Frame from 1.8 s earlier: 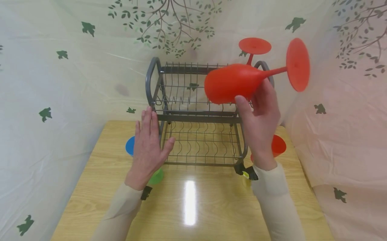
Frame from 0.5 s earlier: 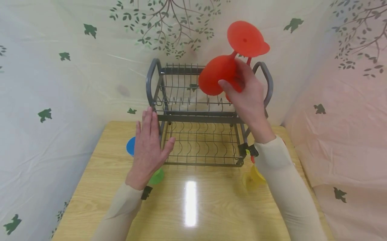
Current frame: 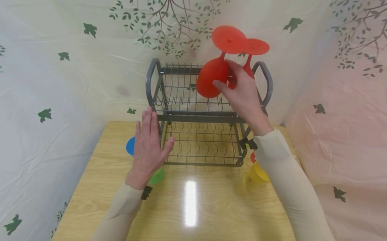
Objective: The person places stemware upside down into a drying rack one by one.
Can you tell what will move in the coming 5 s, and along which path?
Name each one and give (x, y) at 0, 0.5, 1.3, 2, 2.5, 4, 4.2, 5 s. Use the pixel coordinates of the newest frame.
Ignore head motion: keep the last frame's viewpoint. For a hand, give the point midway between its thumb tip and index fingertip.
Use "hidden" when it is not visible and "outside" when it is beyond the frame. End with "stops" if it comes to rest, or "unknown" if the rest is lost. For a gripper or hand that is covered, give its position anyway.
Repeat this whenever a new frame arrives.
red plastic wine glass: (216, 70) (213, 73) (210, 75) stops
right hand: (218, 72) (216, 74) (213, 77) (213, 78) (215, 74) (230, 103) (230, 110) (229, 140)

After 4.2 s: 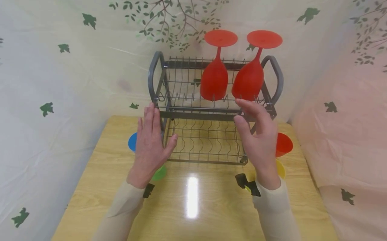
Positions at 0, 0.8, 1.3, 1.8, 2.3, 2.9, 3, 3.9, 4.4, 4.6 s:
left hand: (167, 121) (166, 125) (166, 142) (163, 154) (163, 156) (167, 163) (167, 164) (165, 163) (166, 165) (168, 169)
right hand: (238, 109) (235, 140) (233, 150) (231, 155) (230, 156) (227, 156) (226, 157) (220, 160) (217, 165) (217, 167)

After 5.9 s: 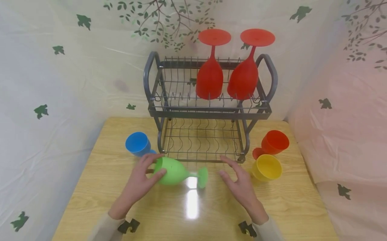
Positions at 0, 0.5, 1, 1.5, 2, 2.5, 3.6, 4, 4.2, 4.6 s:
green plastic wine glass: (177, 173) (184, 171) (188, 168) (193, 165) (199, 166) (203, 166) (208, 169) (211, 167) (212, 166) (216, 162)
left hand: (166, 163) (167, 162) (168, 162) (173, 160) (180, 161) (182, 160) (185, 164) (176, 163) (175, 163) (173, 165)
right hand: (221, 165) (225, 162) (228, 162) (225, 166) (217, 169) (215, 170) (214, 168) (216, 167) (218, 166) (221, 163)

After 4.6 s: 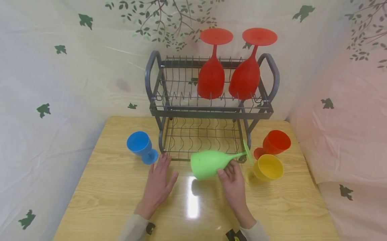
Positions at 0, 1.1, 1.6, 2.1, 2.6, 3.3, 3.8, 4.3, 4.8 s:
green plastic wine glass: (217, 162) (220, 147) (221, 132) (224, 117) (222, 103) (212, 80) (202, 66) (191, 56) (182, 57)
right hand: (222, 163) (226, 151) (227, 135) (229, 120) (226, 105) (214, 83) (206, 68) (197, 57) (187, 56)

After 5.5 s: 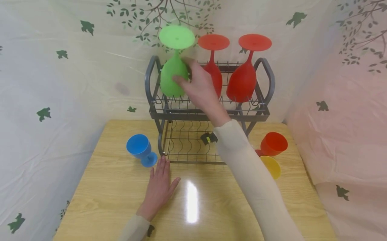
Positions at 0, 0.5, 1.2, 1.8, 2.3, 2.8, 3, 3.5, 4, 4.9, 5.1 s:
right hand: (178, 68) (178, 70) (177, 72) (187, 75) (199, 93) (215, 111) (219, 120) (220, 138) (216, 156) (210, 169) (210, 169)

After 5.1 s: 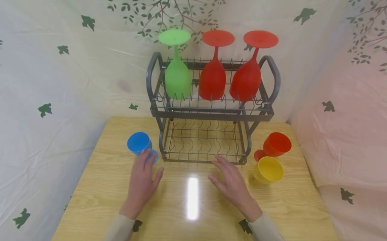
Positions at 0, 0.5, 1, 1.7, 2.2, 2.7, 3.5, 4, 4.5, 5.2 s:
blue plastic wine glass: (141, 146) (141, 146) (141, 146) (141, 147) (131, 148) (128, 148) (130, 151) (140, 154) (150, 154) (165, 158)
left hand: (159, 161) (152, 148) (149, 140) (144, 140) (133, 143) (123, 143) (116, 145) (118, 149) (129, 151) (145, 154)

